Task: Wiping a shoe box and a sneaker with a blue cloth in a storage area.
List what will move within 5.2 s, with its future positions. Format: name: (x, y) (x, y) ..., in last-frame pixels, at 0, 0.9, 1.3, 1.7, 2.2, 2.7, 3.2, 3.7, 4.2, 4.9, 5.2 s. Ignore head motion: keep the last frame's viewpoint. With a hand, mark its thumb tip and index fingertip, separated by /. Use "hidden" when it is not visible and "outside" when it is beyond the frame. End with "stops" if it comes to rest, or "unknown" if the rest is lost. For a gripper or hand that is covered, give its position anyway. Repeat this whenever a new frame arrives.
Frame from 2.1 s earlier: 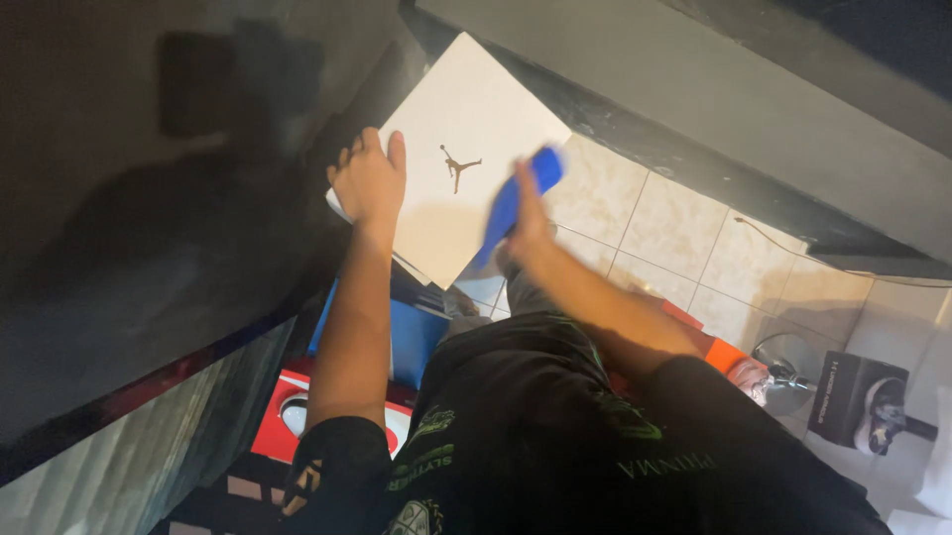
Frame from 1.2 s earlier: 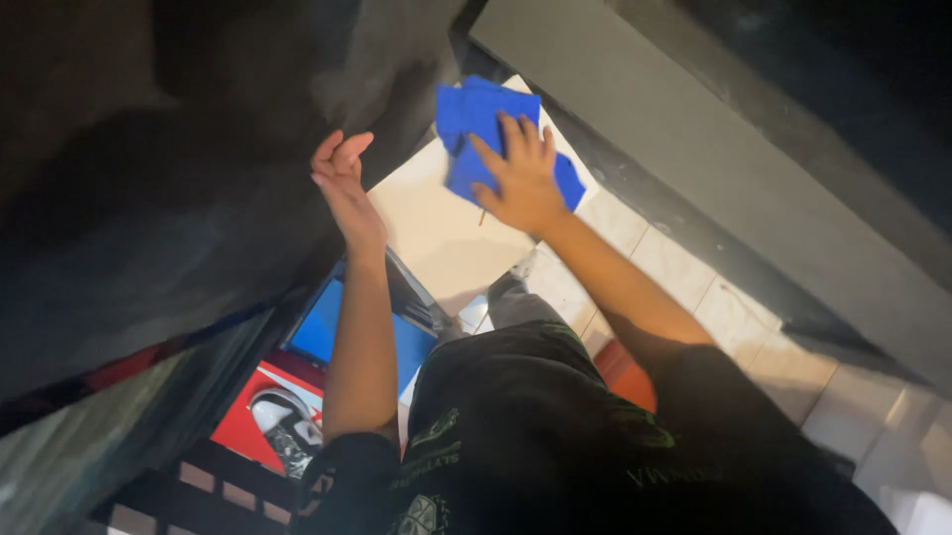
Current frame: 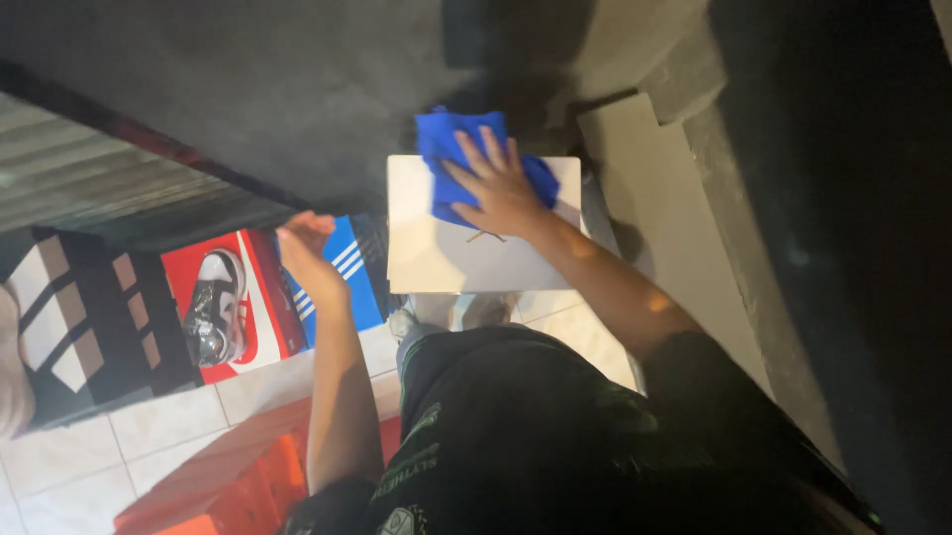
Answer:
blue cloth: (476, 163) (456, 237) (441, 164) (479, 166) (464, 235) (544, 286) (574, 265) (472, 279) (451, 300) (647, 136) (527, 63)
white Jordan shoe box: (483, 224) (483, 224) (483, 224) (483, 224) (483, 224) (483, 224) (483, 224) (483, 224) (483, 224) (544, 170) (530, 158)
left hand: (277, 231)/(311, 214) (378, 221)/(353, 198) (386, 219)/(359, 196) (381, 218)/(355, 196) (375, 214)/(348, 187) (427, 205)/(433, 161) (452, 195)/(455, 153) (448, 197)/(453, 156) (453, 194)/(460, 157) (431, 116)/(456, 88) (418, 54)/(430, 22)
right hand: (455, 212)/(440, 170) (461, 283)/(439, 250) (414, 165)/(444, 157) (436, 190)/(477, 160) (455, 287)/(443, 242) (553, 273)/(541, 257) (588, 252)/(576, 244) (507, 253)/(488, 261) (479, 271)/(473, 266) (614, 168)/(637, 139) (469, 92)/(490, 26)

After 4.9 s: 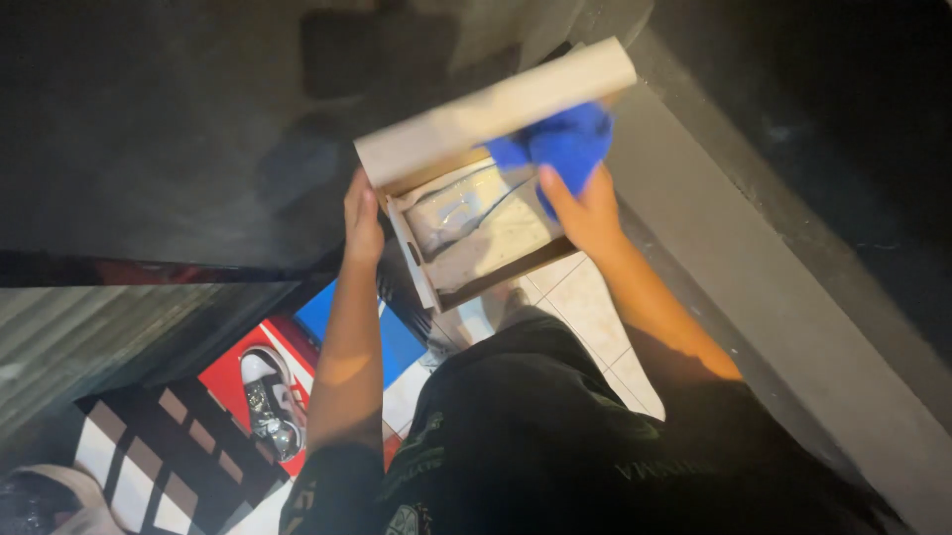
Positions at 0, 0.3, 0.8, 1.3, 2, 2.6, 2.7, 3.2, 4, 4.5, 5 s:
blue cloth: (562, 146) (440, 113) (432, 71) (483, 44) (474, 34) (471, 49) (468, 51) (469, 76) (419, 71) (431, 61) (341, 116)
white Jordan shoe box: (483, 201) (470, 193) (452, 162) (445, 168) (438, 166) (435, 162) (436, 164) (435, 163) (438, 165) (432, 161) (428, 167)
left hand: (367, 188)/(383, 154) (339, 138)/(343, 105) (309, 125)/(323, 98) (304, 119)/(322, 94) (296, 124)/(308, 98) (293, 129)/(309, 101) (292, 128)/(304, 100) (293, 120)/(308, 100) (296, 126)/(300, 99) (287, 122)/(296, 98) (269, 136)/(293, 109)
right hand: (544, 182)/(555, 151) (398, 152)/(397, 92) (393, 115)/(386, 58) (443, 86)/(446, 27) (445, 69)/(439, 19) (422, 83)/(451, 32) (417, 80)/(452, 35) (441, 122)/(438, 76) (378, 95)/(407, 47) (384, 80)/(412, 43) (319, 174)/(313, 128)

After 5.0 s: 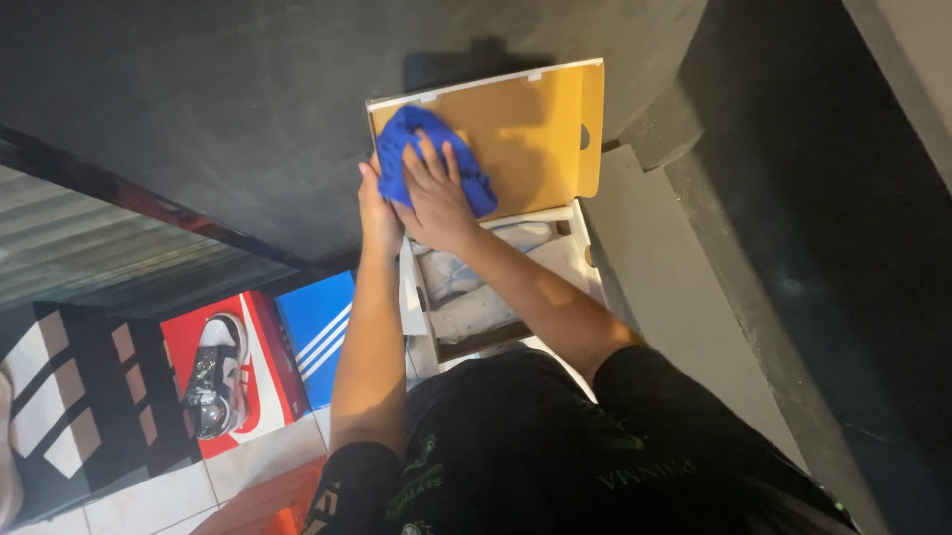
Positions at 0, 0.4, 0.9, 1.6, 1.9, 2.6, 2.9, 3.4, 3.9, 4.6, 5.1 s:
blue cloth: (428, 158) (531, 149) (477, 141) (457, 144) (515, 126) (467, 221) (647, 169) (648, 173) (650, 178) (667, 193) (675, 279)
white Jordan shoe box: (492, 223) (491, 227) (493, 227) (491, 224) (488, 221) (499, 227) (515, 236) (517, 235) (527, 241) (535, 246) (557, 267)
light blue and white sneaker: (458, 270) (458, 270) (458, 270) (458, 270) (458, 270) (458, 270) (458, 270) (521, 263) (523, 268) (564, 270) (468, 334)
left hand: (359, 160)/(386, 140) (374, 160)/(390, 138) (373, 162)/(387, 144) (372, 161)/(383, 145) (373, 157)/(385, 140) (376, 169)/(381, 148) (474, 247)/(469, 238) (499, 275)/(492, 247) (500, 289)/(491, 260) (526, 299)/(507, 259) (434, 341)/(441, 297)
right hand: (391, 204)/(399, 161) (501, 191)/(501, 148) (441, 155)/(459, 116) (416, 181)/(427, 129) (481, 162)/(488, 120) (482, 234)/(487, 214) (657, 158)/(653, 104) (640, 156)/(635, 132) (645, 161)/(640, 128) (667, 172)/(659, 142) (693, 252)/(689, 230)

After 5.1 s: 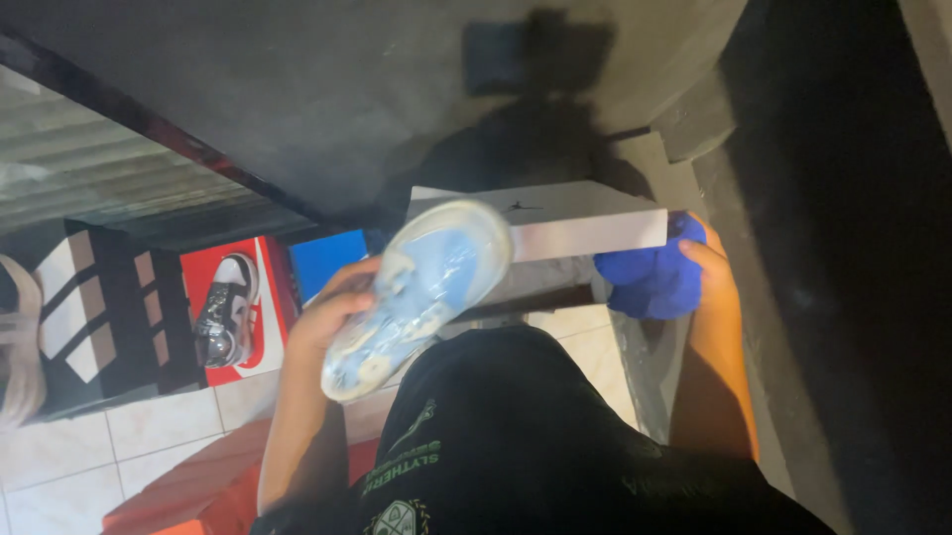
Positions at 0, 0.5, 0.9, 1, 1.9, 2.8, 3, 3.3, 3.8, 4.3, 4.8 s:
blue cloth: (652, 272) (635, 314) (569, 285) (478, 294) (393, 227) (219, 333) (223, 368) (203, 330) (278, 268) (308, 237) (329, 230)
white Jordan shoe box: (533, 245) (469, 257) stops
light blue and white sneaker: (416, 297) (378, 307) (423, 256) (431, 253) (371, 291) (268, 374) (236, 400) (254, 372) (296, 304) (331, 260) (347, 279)
left hand: (390, 303)/(405, 260) (386, 304)/(414, 277) (426, 299)/(443, 266) (432, 295)/(447, 261) (334, 292)/(330, 256) (236, 397)/(208, 374) (206, 429)/(174, 413) (218, 401)/(190, 378) (254, 325)/(238, 292) (288, 265)/(287, 226) (310, 277)/(315, 235)
right hand: (673, 246)/(673, 223) (648, 288)/(650, 273) (624, 309)/(629, 250) (488, 320)/(498, 249) (397, 260)/(396, 208) (239, 358)/(204, 316) (253, 392)/(215, 360) (231, 351)/(187, 320) (306, 300)/(270, 261) (334, 297)/(318, 219) (349, 299)/(342, 210)

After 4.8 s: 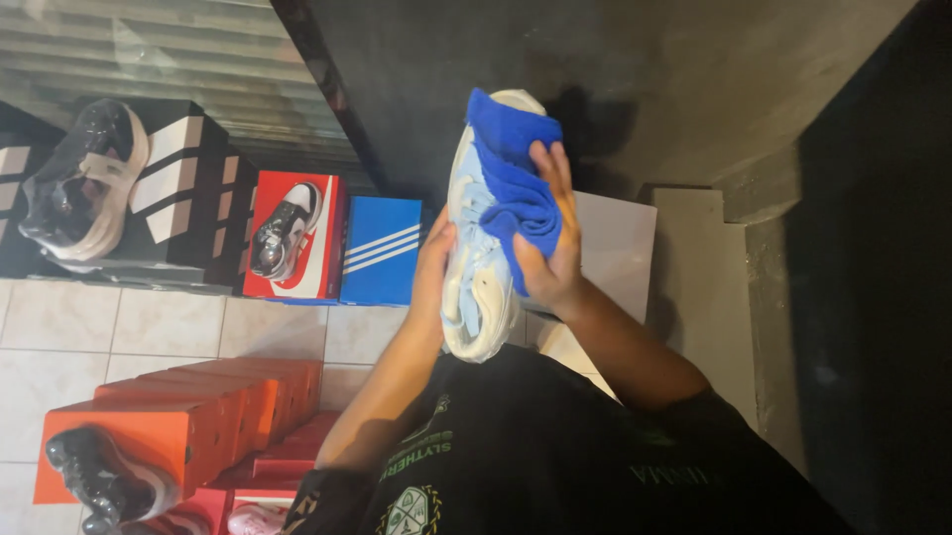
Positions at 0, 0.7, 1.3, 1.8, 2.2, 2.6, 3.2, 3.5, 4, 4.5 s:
blue cloth: (516, 175) (514, 242) (561, 228) (466, 222) (475, 213) (494, 160) (485, 177) (499, 192) (496, 204) (504, 234)
light blue and white sneaker: (485, 230) (482, 196) (492, 233) (477, 240) (474, 316) (483, 272) (488, 278) (491, 284) (491, 285) (491, 212)
left hand: (462, 216)/(466, 184) (457, 208)/(449, 166) (464, 253)/(483, 207) (445, 261)/(448, 216) (446, 270)/(454, 240) (469, 261)/(484, 208) (448, 229)/(497, 198) (422, 238)/(485, 215) (423, 206)/(492, 198) (413, 192)/(502, 195)
right hand: (511, 242)/(530, 162) (514, 288)/(529, 229) (550, 275)/(565, 193) (487, 307)/(454, 231) (483, 308)/(442, 249) (495, 261)/(506, 177) (517, 282)/(476, 214) (530, 279)/(479, 233) (515, 298)/(474, 246) (492, 316)/(466, 277)

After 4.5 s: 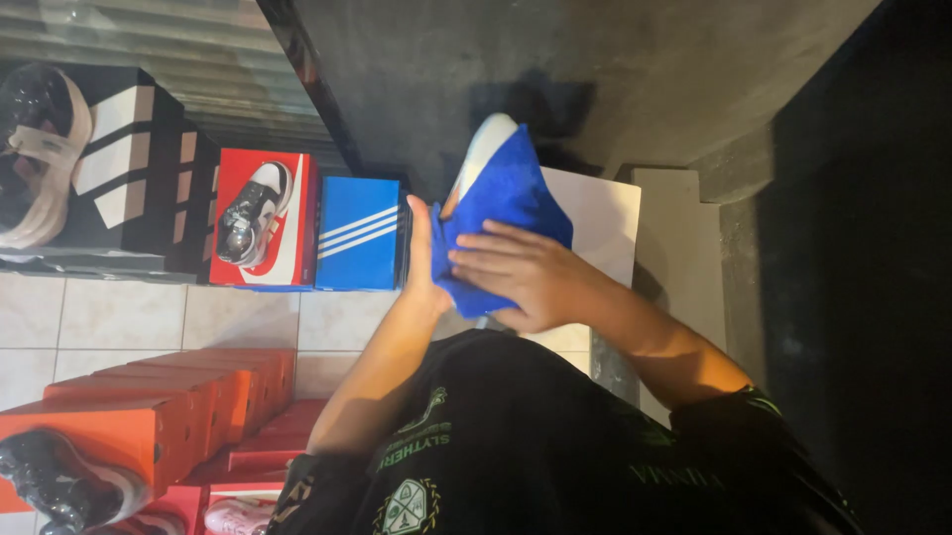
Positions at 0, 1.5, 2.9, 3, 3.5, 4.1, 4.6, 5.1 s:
blue cloth: (498, 223) (484, 221) (539, 228) (540, 220) (524, 187) (552, 228) (544, 222) (524, 203)
light blue and white sneaker: (483, 201) (452, 173) (503, 211) (502, 211) (487, 224) (506, 236) (479, 215) (475, 233)
left hand: (402, 179)/(495, 183) (445, 211)/(416, 172) (476, 253)/(471, 197) (477, 249)/(472, 194) (474, 257)/(466, 200) (476, 262)/(475, 209) (438, 230)/(438, 192) (473, 251)/(452, 214)
right hand: (486, 308)/(459, 269) (489, 262)/(482, 198) (557, 142)/(546, 126) (554, 151)/(546, 130) (511, 175)/(539, 128) (545, 147)/(545, 139) (535, 202)/(541, 188) (495, 189)/(533, 137)

